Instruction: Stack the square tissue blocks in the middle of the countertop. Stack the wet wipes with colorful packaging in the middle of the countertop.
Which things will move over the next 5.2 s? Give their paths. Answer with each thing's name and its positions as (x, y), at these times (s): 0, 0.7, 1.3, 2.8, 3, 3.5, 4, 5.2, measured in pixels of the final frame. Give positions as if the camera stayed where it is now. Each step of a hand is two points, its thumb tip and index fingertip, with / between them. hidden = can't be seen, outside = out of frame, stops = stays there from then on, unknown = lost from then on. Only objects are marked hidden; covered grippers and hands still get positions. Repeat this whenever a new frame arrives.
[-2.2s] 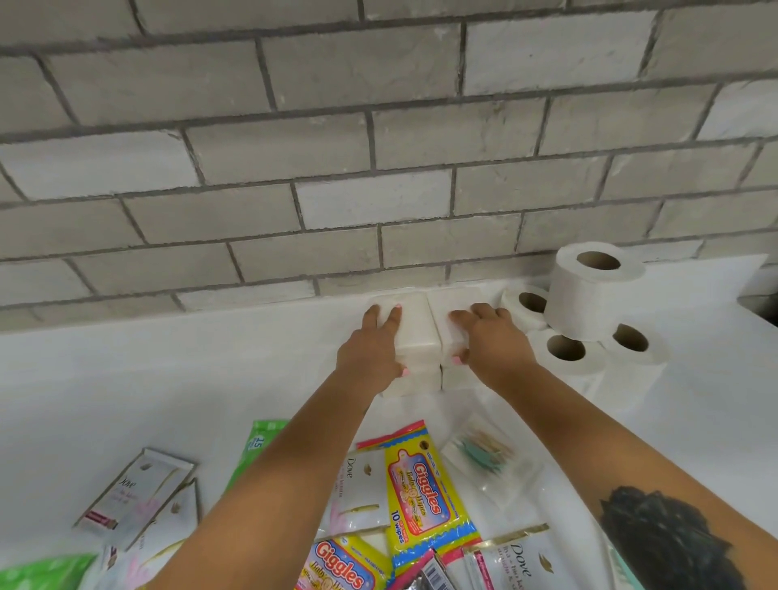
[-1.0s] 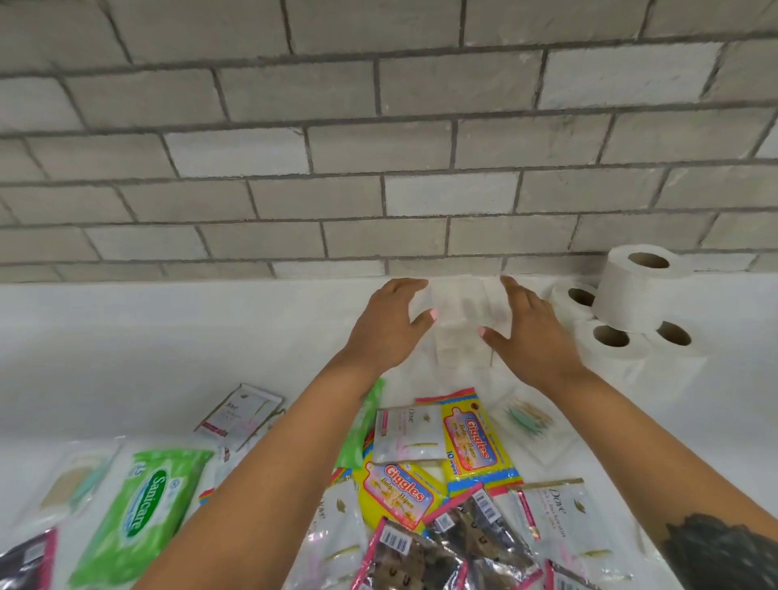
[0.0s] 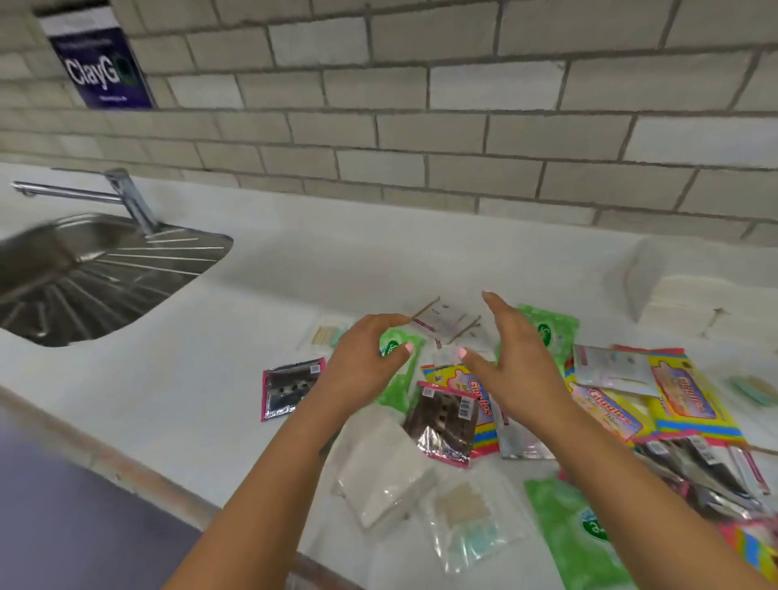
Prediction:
white square tissue block: (379, 465) (375, 443) (393, 383) (747, 233) (739, 241) (735, 246) (744, 243) (744, 243)
yellow Giggles wipes pack: (684, 394) (684, 394) (684, 394) (684, 394) (684, 394) (684, 394) (684, 394) (697, 361)
left hand: (411, 341)/(408, 315) (344, 432)/(322, 406) (368, 375)/(345, 349) (744, 269)/(729, 216) (740, 272)/(721, 219) (724, 291)/(725, 210) (708, 273)/(681, 211) (632, 348)/(627, 320)
right hand: (461, 347)/(483, 286) (380, 530)/(379, 418) (406, 463)/(401, 380) (770, 266)/outside (753, 272)/(764, 238) (748, 279)/(763, 239) (771, 268)/outside (701, 365)/(736, 361)

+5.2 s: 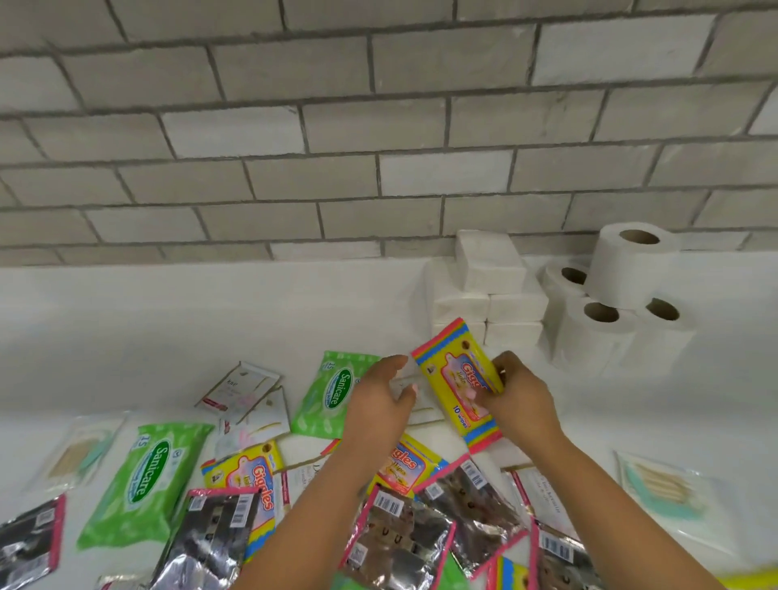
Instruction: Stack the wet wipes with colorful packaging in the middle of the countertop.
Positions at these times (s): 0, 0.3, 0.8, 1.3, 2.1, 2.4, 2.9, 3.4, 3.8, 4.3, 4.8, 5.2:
yellow Giggles wipes pack: (462, 383) (419, 339) (391, 321) (396, 321) (392, 321) (391, 322) (391, 322) (391, 322) (391, 322) (391, 322) hidden hidden
yellow Giggles wipes pack: (405, 464) (405, 464) (405, 464) (405, 464) (405, 464) (405, 464) (389, 461) (393, 467) (401, 404) (372, 336) (391, 323) (397, 322)
left hand: (410, 384)/(405, 355) (384, 340)/(382, 325) (379, 326)/(383, 312) (388, 327)/(385, 311) (377, 328)/(379, 312) (380, 354)/(387, 335) (357, 382)/(368, 364) (336, 376)/(346, 363) (318, 346)/(334, 361) (372, 337)/(361, 332) (388, 318)/(381, 320) (386, 320)/(377, 301)
right hand: (465, 386)/(490, 376) (430, 343)/(445, 329) (402, 355)/(393, 327) (398, 356)/(396, 329) (421, 354)/(406, 330) (416, 396)/(423, 389) (407, 489)/(423, 444) (413, 480)/(405, 438) (420, 423)/(421, 384) (369, 354)/(396, 320) (410, 377)/(396, 353) (401, 380)/(394, 358)

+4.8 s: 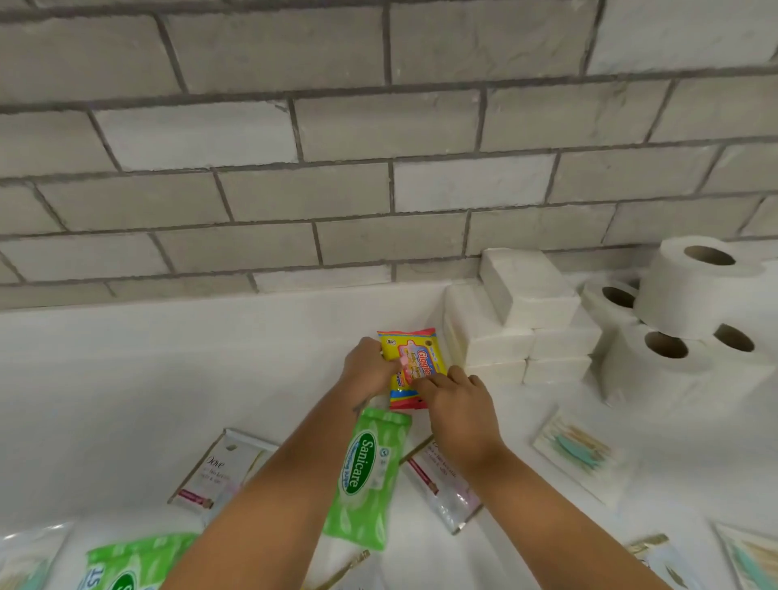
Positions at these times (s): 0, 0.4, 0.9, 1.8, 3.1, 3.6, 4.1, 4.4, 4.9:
yellow Giggles wipes pack: outside outside outside outside outside outside outside (682, 559) (449, 432)
left hand: (406, 358)/(395, 359) (403, 360)/(389, 334) (417, 358)/(424, 339) (425, 362)/(438, 338) (676, 557)/(675, 512) outside outside/(746, 584) (720, 587)/(677, 549) (452, 441)/(434, 421)
right hand: (443, 434)/(424, 406) (430, 436)/(420, 410) (429, 411)/(418, 391) (416, 411)/(422, 368) outside outside outside (714, 531)/(690, 512) (488, 470)/(501, 399)

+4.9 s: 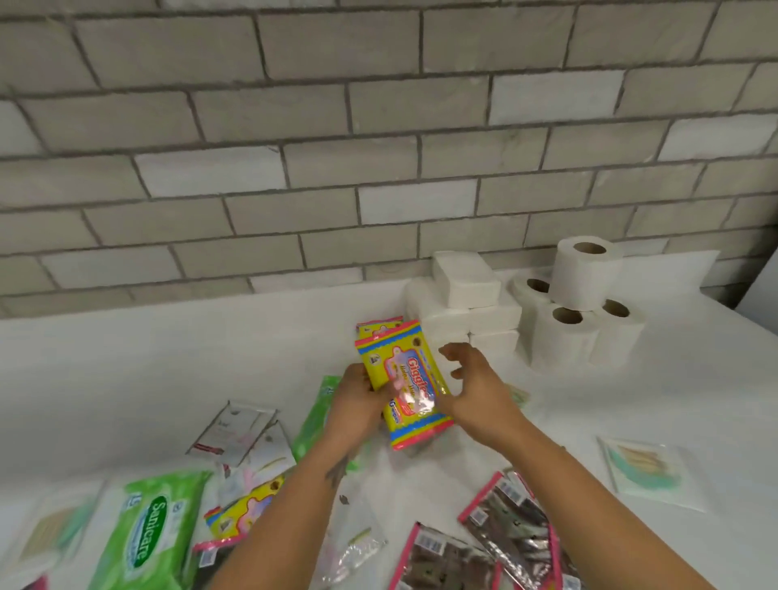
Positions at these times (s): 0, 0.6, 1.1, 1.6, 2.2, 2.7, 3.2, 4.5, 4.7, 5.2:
yellow Giggles wipes pack: (406, 383) (384, 340) (387, 341) (387, 340) (387, 339) (386, 337) (382, 331) stops
dark foil sachet with pink edges: hidden hidden hidden hidden hidden hidden hidden (584, 573) (582, 556) (593, 516)
left hand: (405, 382)/(393, 373) (379, 334)/(373, 336) (379, 340)/(371, 330) (379, 334)/(369, 318) (375, 335)/(373, 327) (368, 328)/(364, 319) (401, 353)/(396, 339) outside outside/(557, 580) outside
right hand: (427, 394)/(438, 348) (405, 404)/(381, 373) (398, 398)/(381, 368) (399, 370)/(385, 349) (396, 388)/(383, 362) (383, 365)/(376, 345) (425, 381)/(420, 351) outside/(609, 581) outside/(607, 582) (589, 576)/(591, 547)

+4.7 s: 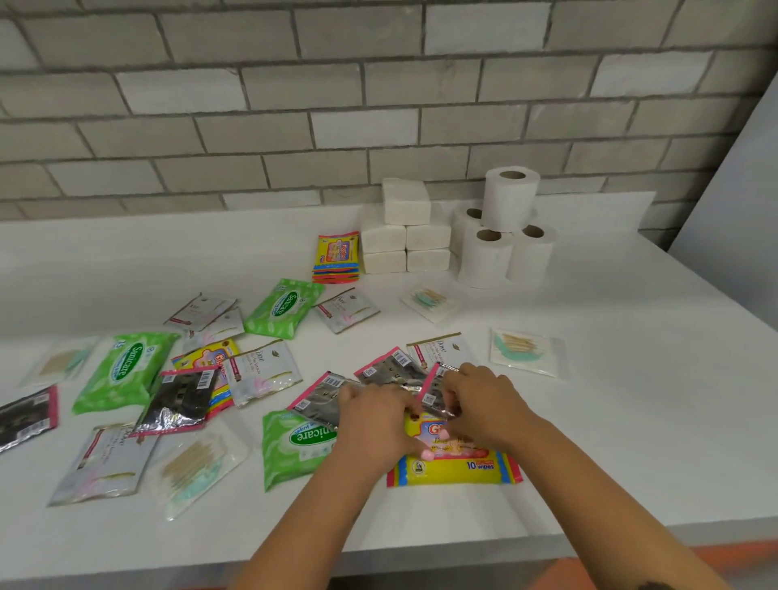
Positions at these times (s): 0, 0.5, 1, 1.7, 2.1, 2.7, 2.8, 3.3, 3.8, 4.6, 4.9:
yellow Giggles wipes pack: (453, 453) (455, 455) (438, 427) (382, 368) (314, 298) (306, 249) (316, 246) (332, 249) (334, 248) (326, 245) (326, 245)
dark foil sachet with pink edges: (438, 389) (456, 369) stops
left hand: (432, 449)/(418, 405) (437, 461)/(413, 418) (424, 400)/(413, 381) (354, 315)/(342, 321) (313, 308)/(315, 296) (311, 256)/(314, 256) (316, 249)/(320, 252) (331, 252)/(328, 251) (335, 250)/(332, 250) (261, 275)/(262, 267) (216, 326)/(220, 312)
right hand: (436, 426)/(448, 402) (442, 404)/(450, 387) (441, 384)/(438, 383) (391, 349)/(391, 363) (327, 291)/(337, 283) (322, 281)/(312, 270) (333, 289)/(318, 267) (344, 285)/(332, 264) (340, 269)/(332, 243) (277, 281)/(274, 271) (227, 330)/(238, 333)

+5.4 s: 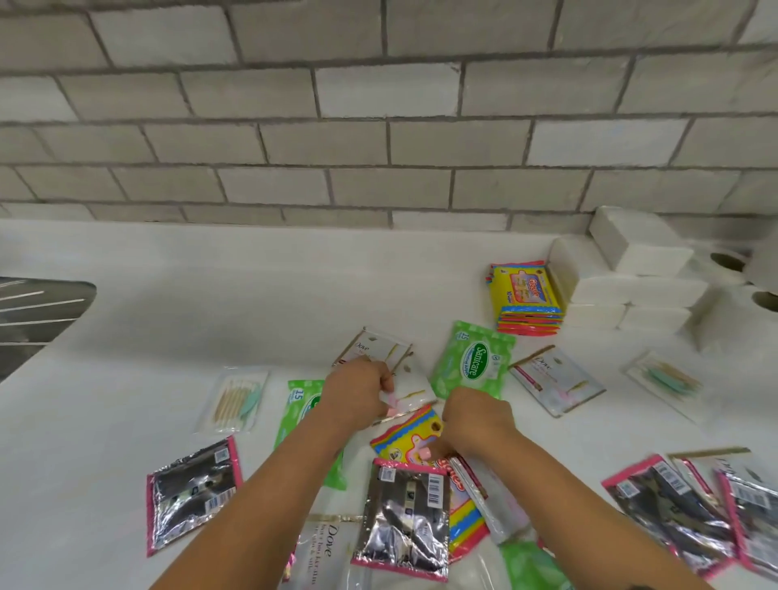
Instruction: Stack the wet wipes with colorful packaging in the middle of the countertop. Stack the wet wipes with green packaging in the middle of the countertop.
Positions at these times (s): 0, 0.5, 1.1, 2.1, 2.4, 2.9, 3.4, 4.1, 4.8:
yellow Giggles wipes pack: (419, 448) (436, 431) (439, 370) (527, 281) stops
green Sanicare wipes pack: (473, 361) (473, 361) (473, 361) (473, 361) (473, 361) (473, 361) (477, 365) (456, 333) (462, 297)
left hand: (388, 404)/(390, 383) (396, 371)/(394, 377) (432, 367)/(430, 351) (521, 272)/(515, 280) (516, 271)/(508, 273) (502, 274)/(484, 260) (489, 363)/(489, 341) (451, 337)/(458, 315) (448, 304)/(461, 285)
right hand: (418, 451)/(451, 426) (431, 426)/(454, 405) (437, 349)/(440, 343) (545, 312)/(527, 306) (542, 311)/(527, 303) (533, 332)/(527, 303) (525, 346)/(518, 327) (463, 391)/(457, 376) (452, 331)/(460, 301)

